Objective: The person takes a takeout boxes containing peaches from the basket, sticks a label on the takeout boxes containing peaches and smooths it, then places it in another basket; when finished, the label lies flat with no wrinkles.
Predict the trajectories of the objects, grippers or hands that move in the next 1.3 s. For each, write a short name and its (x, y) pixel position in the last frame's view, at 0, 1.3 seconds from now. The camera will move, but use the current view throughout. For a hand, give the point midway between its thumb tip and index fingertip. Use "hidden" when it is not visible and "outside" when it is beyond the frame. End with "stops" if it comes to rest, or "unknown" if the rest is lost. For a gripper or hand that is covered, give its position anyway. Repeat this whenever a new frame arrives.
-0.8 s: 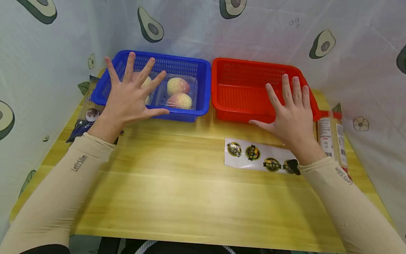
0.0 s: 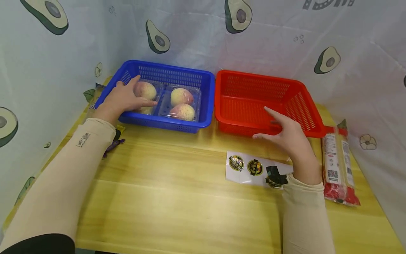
clear plastic box of two peaches: (143, 97) (144, 80)
left hand: (152, 86) (149, 63)
right hand: (267, 122) (269, 130)

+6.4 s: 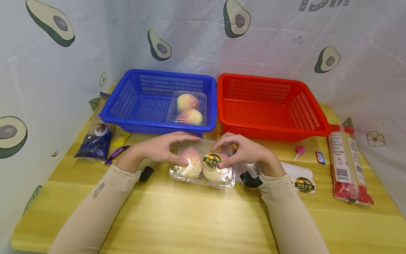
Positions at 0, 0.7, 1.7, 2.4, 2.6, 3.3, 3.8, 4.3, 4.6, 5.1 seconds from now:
clear plastic box of two peaches: (202, 163) (206, 158) (256, 88) (240, 102) stops
round black and gold label: (213, 160) (216, 161) (261, 81) (242, 100) stops
left hand: (200, 153) (146, 98) (129, 105) unknown
right hand: (224, 160) (232, 154) (281, 77) (260, 102) (259, 102) (262, 104) (264, 120) (261, 126) stops

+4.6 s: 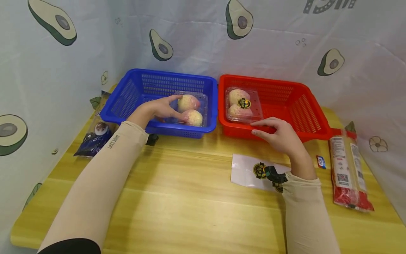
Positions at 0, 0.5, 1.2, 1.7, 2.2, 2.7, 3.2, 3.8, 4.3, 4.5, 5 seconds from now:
clear plastic box of two peaches: (189, 109) (188, 108) (200, 118) (201, 171) (201, 167) stops
left hand: (192, 107) (193, 100) (193, 100) (205, 148) (203, 149) (199, 163) (198, 160) stops
right hand: (260, 129) (261, 129) (261, 130) (261, 129) (261, 129) (262, 128) (266, 156) (269, 168) stops

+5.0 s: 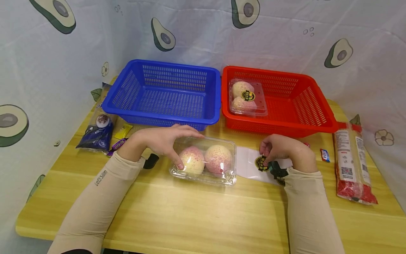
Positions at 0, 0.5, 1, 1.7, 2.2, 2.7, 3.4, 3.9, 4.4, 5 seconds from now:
clear plastic box of two peaches: (204, 161) (204, 161) (204, 161) (203, 161) (203, 161) (204, 162) (205, 160) (205, 160) (204, 161) (210, 155)
round black and gold label: (261, 163) (263, 157) (233, 144) (212, 155) (212, 157) (212, 156) (213, 156) (213, 156) (213, 159) (220, 153)
right hand: (271, 161) (274, 157) (239, 145) (215, 156) (219, 159) (220, 158) (233, 154) (233, 155) (233, 157) (243, 147)

